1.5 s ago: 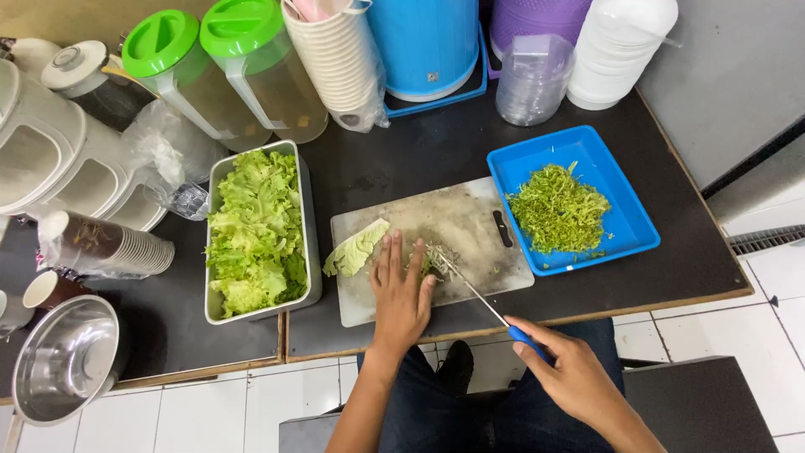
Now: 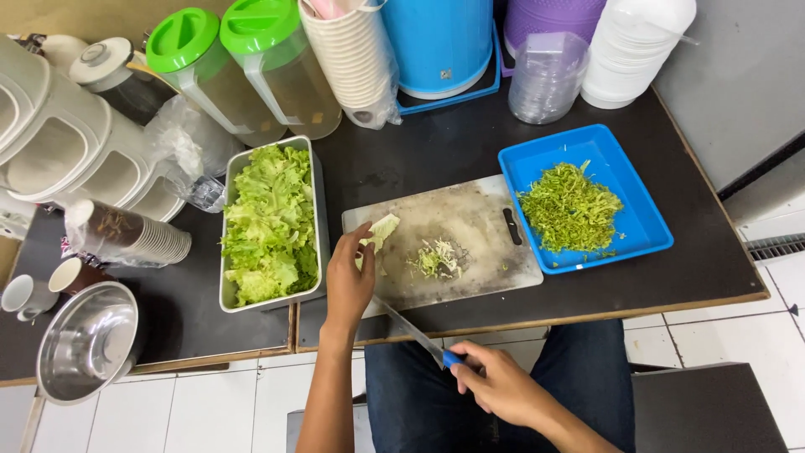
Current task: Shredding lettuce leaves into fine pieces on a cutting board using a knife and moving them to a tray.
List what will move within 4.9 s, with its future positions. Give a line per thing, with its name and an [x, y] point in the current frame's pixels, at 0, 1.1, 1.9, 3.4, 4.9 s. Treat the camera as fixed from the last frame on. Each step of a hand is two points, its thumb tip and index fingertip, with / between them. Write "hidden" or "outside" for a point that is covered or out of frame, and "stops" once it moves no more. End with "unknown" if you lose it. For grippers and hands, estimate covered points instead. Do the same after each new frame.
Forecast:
blue-handled knife: [425, 341] [464, 296] [474, 287] [505, 296] [515, 293]
pale green lettuce leaf: [376, 238] [378, 236] [382, 249] [379, 263] [379, 263]
small pile of shredded lettuce: [436, 259] [436, 259] [436, 259] [436, 259] [452, 248]
left hand: [370, 246]/[371, 225] [369, 249]/[370, 221] [373, 264]/[385, 233] [438, 256]/[441, 252] [456, 273]/[434, 235]
right hand: [454, 365]/[444, 357] [486, 332]/[479, 316] [500, 323]/[493, 308] [534, 338]/[524, 313] [536, 333]/[532, 310]

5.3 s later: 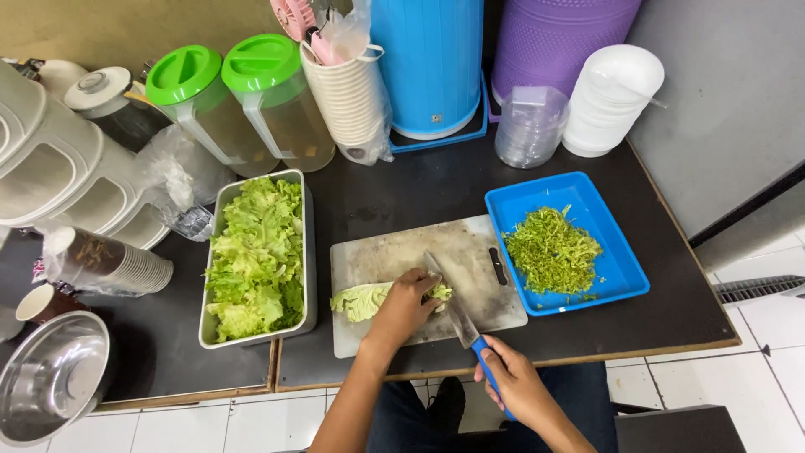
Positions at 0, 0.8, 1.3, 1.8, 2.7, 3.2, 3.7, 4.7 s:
blue-handled knife: [464, 327] [532, 293] [591, 287] [606, 303] [505, 345] [503, 346] [504, 344] [511, 350]
small pile of shredded lettuce: [440, 292] [506, 252] [547, 235] [545, 237] hidden hidden hidden hidden
left hand: [435, 303]/[438, 277] [498, 259]/[512, 236] [533, 251]/[538, 235] [551, 268]/[555, 252] [430, 293]/[432, 284] [419, 300]/[427, 283] [422, 295]/[419, 300] [547, 274]/[577, 235]
right hand: [483, 351]/[475, 331] [556, 324]/[549, 299] [612, 319]/[610, 298] [628, 336]/[612, 324] [534, 378]/[532, 356] [530, 377]/[529, 354] [533, 376]/[528, 356] [536, 380]/[531, 361]

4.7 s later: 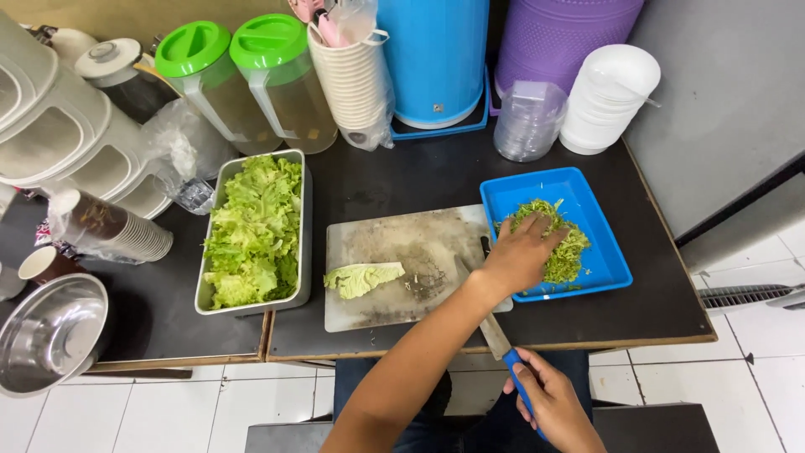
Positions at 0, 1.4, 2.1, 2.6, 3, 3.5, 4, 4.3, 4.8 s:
blue-handled knife: [494, 335] [482, 330] [477, 321] [472, 317] [470, 318] [459, 327] [443, 304] [456, 323] [456, 323]
left hand: [535, 264]/[566, 228] [383, 270]/[383, 265] [412, 266]/[412, 259] [421, 271]/[419, 265] [419, 269]/[417, 263] stops
right hand: [516, 363]/[513, 346] [501, 364]/[496, 344] [497, 360]/[491, 342] [490, 356]/[485, 325] [485, 356]/[483, 324] [475, 369]/[470, 332] [458, 346]/[450, 306] [478, 369]/[467, 332] [476, 368]/[466, 328]

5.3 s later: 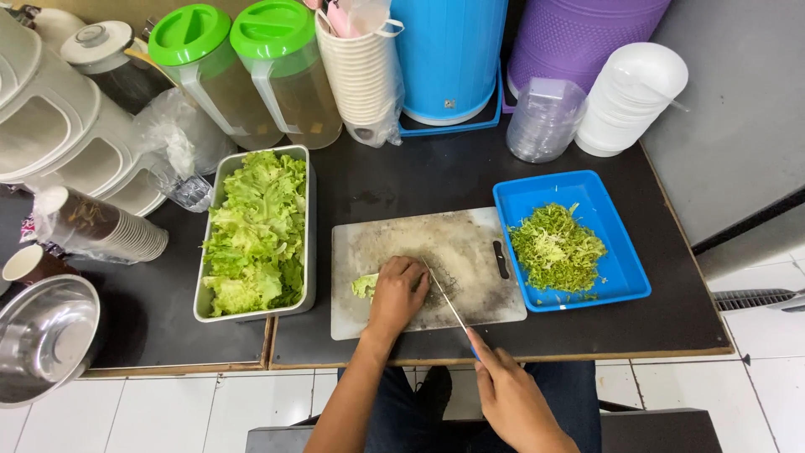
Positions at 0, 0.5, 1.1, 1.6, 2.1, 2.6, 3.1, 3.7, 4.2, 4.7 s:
blue-handled knife: [459, 320] [456, 318] [458, 321] [467, 335] [475, 344] [462, 330] [456, 325] [453, 322] [467, 335] [465, 338]
right hand: [478, 369]/[469, 327] [474, 366]/[466, 324] [475, 370]/[468, 328] [491, 388]/[483, 347] [496, 393]/[488, 352] [479, 377]/[472, 336] [471, 370]/[464, 326] [470, 366]/[463, 324] [492, 389]/[485, 347] [490, 392]/[483, 349]

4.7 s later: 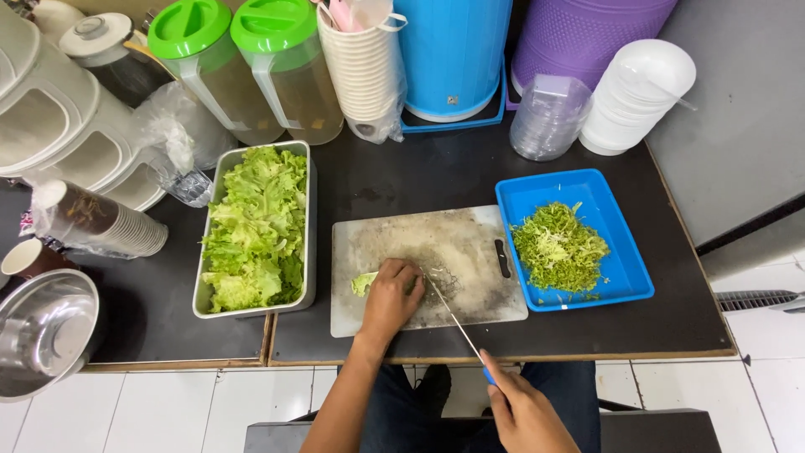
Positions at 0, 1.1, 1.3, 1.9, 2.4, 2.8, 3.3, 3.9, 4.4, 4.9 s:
blue-handled knife: [465, 336] [452, 321] [461, 333] [456, 327] [449, 322] [466, 338] [467, 345] [461, 340] [447, 326] [448, 327]
right hand: [490, 390]/[484, 347] [469, 365]/[461, 322] [485, 384]/[478, 344] [477, 377]/[472, 337] [466, 366]/[461, 324] [491, 392]/[484, 347] [491, 398]/[484, 354] [486, 394]/[481, 350] [466, 367]/[459, 326] [464, 367]/[460, 326]

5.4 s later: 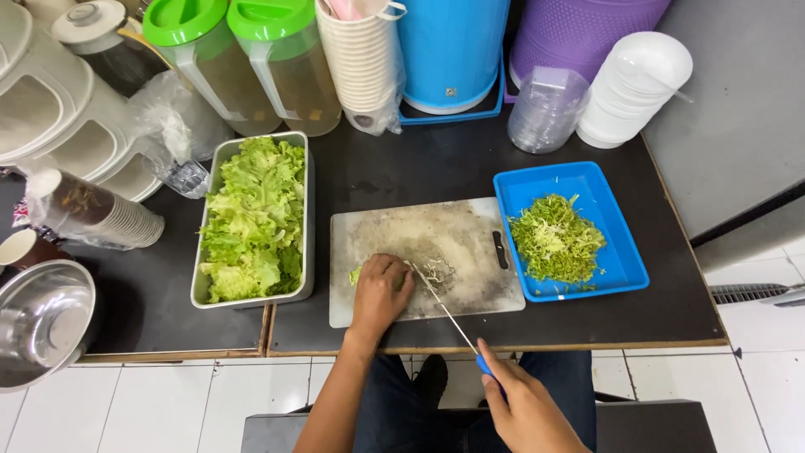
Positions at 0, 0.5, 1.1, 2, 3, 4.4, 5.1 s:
blue-handled knife: [460, 330] [459, 334] [452, 329] [450, 327] [463, 324] [443, 314] [443, 314]
pale green lettuce leaf: [356, 274] [356, 275] [357, 275] [357, 275] [395, 266] [390, 264] [387, 265]
right hand: [485, 383]/[481, 336] [487, 385]/[481, 343] [474, 378]/[472, 334] [472, 374]/[470, 335] [483, 370]/[482, 331] [462, 358]/[461, 318] [460, 356]/[460, 316]

